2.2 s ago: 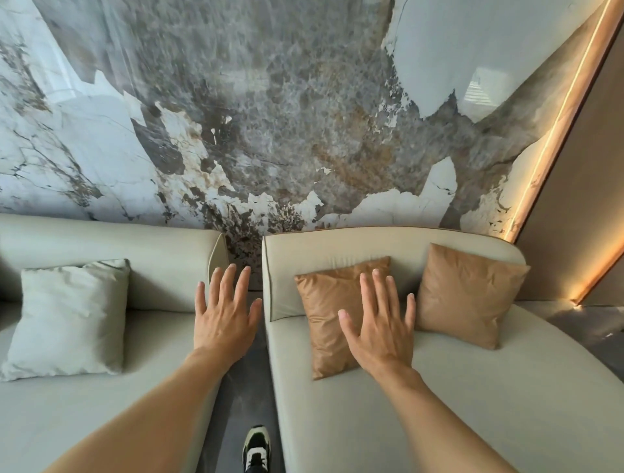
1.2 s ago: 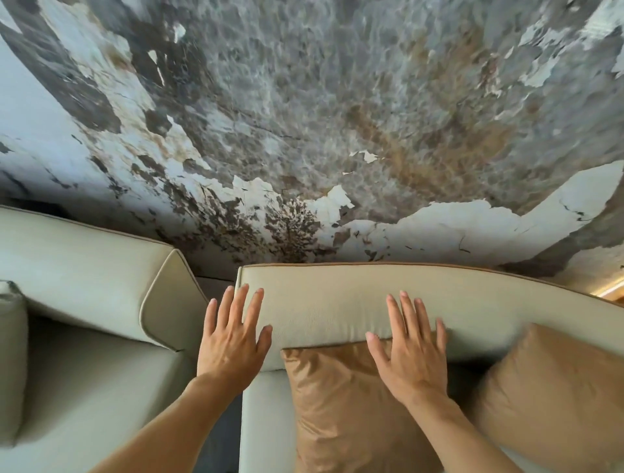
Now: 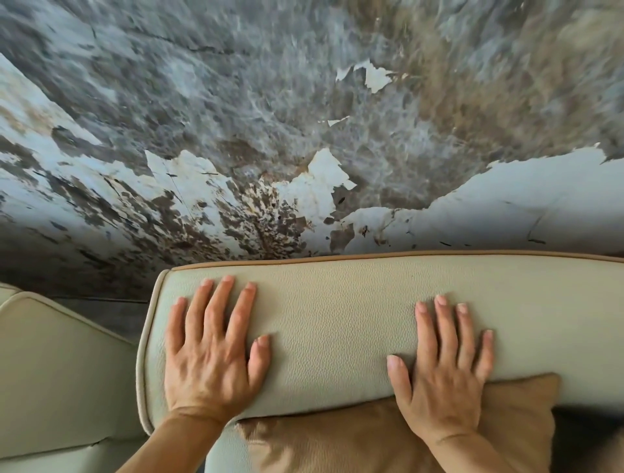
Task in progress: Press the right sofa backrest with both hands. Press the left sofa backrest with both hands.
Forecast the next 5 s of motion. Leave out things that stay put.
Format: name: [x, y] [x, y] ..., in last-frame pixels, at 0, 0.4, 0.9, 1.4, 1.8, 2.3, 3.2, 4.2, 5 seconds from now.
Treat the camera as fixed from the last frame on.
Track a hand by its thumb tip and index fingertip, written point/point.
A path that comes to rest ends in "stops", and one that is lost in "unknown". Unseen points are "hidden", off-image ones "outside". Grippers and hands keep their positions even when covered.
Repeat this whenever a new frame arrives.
cream curved chaise sofa section: [371, 361] [369, 341] [369, 304] [373, 267] [373, 264] [396, 371] stops
left hand: [260, 328]/[241, 283] [268, 298]/[250, 259] [279, 259]/[264, 225] [293, 222]/[280, 193] stops
right hand: [395, 345]/[427, 298] [394, 318]/[427, 276] [394, 284]/[426, 249] [395, 252]/[428, 221] stops

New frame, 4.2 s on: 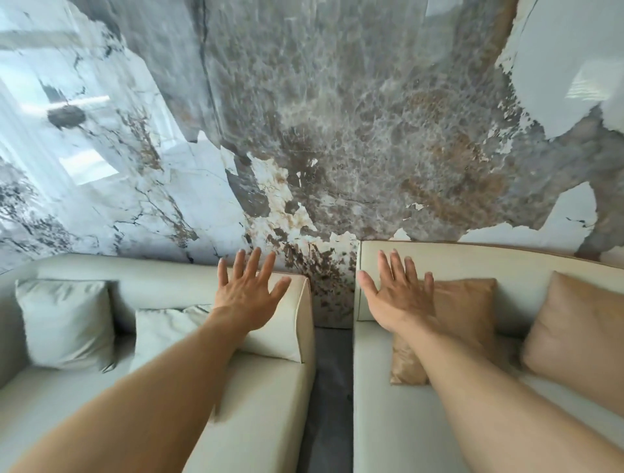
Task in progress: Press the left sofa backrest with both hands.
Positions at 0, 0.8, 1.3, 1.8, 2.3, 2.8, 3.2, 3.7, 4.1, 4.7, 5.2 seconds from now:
cream sofa section with curved armrest: [127, 375] [127, 375] [127, 375] [127, 375] [127, 375] [198, 327] [202, 323] [203, 318] stops
left hand: [285, 276]/[271, 247] [144, 283]/[143, 255] [135, 274]/[142, 254] [208, 291]/[209, 274] [224, 285]/[225, 271] [229, 282]/[226, 269] [233, 274]/[230, 262] [237, 266]/[233, 255] [239, 262]/[235, 251] [242, 257]/[238, 247] [242, 257]/[238, 247]
right hand: [362, 270]/[380, 249] [218, 282]/[250, 260] [192, 283]/[220, 267] [245, 295]/[265, 283] [252, 297]/[267, 282] [258, 293]/[271, 277] [262, 283]/[274, 268] [266, 273]/[277, 259] [268, 267]/[279, 254] [270, 260]/[280, 247] [270, 260]/[280, 248]

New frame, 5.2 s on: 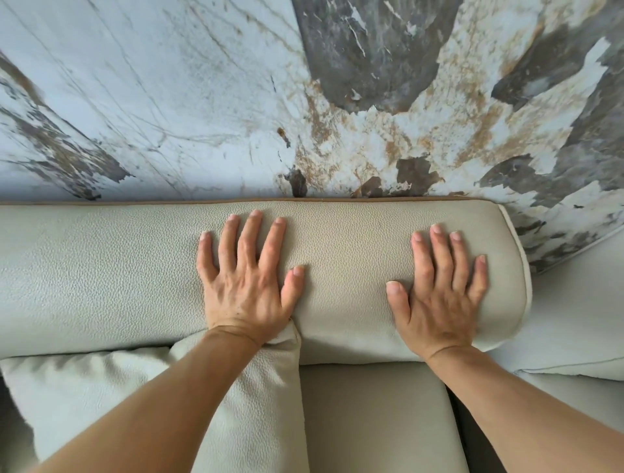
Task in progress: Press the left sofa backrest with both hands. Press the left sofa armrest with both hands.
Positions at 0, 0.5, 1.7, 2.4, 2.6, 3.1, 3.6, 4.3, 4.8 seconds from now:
cream sofa section with curved armrest: [175, 327] [129, 402] [129, 402] [129, 402] [129, 402] [129, 402] [129, 402] [129, 402] [86, 328]
left hand: [296, 263]/[273, 222] [270, 339]/[252, 275] unknown
right hand: [393, 274]/[421, 230] [417, 310]/[436, 257] unknown

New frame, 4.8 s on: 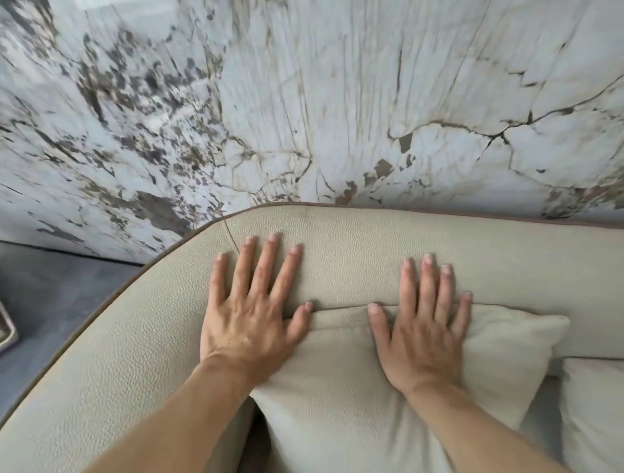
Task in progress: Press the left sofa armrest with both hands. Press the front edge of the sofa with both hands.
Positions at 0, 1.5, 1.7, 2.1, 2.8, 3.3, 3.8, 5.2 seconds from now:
cream sofa section with curved armrest: [390, 322] [390, 277] [443, 456] stops
left hand: [307, 302]/[290, 245] [307, 234]/[296, 189] [309, 228]/[298, 185] [289, 276]/[268, 221] unknown
right hand: [375, 304]/[414, 261] [365, 244]/[400, 209] [373, 249]/[403, 208] [393, 292]/[422, 237] unknown

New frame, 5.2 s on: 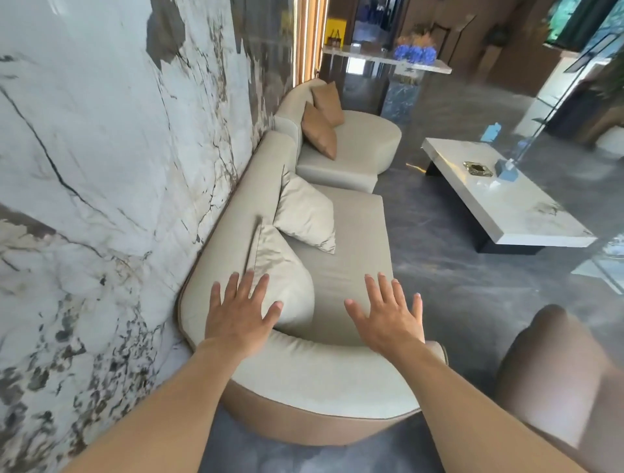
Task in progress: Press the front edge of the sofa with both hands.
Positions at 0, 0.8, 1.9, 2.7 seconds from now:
cream sofa section with curved armrest: [317, 273] [317, 273] [314, 287] [318, 265]
left hand: [277, 300]/[265, 271] [294, 377]/[287, 351] [294, 356]/[288, 333] [299, 314]/[294, 295]
right hand: [350, 301]/[370, 275] [327, 382]/[341, 358] [327, 361]/[340, 343] [329, 319]/[340, 304]

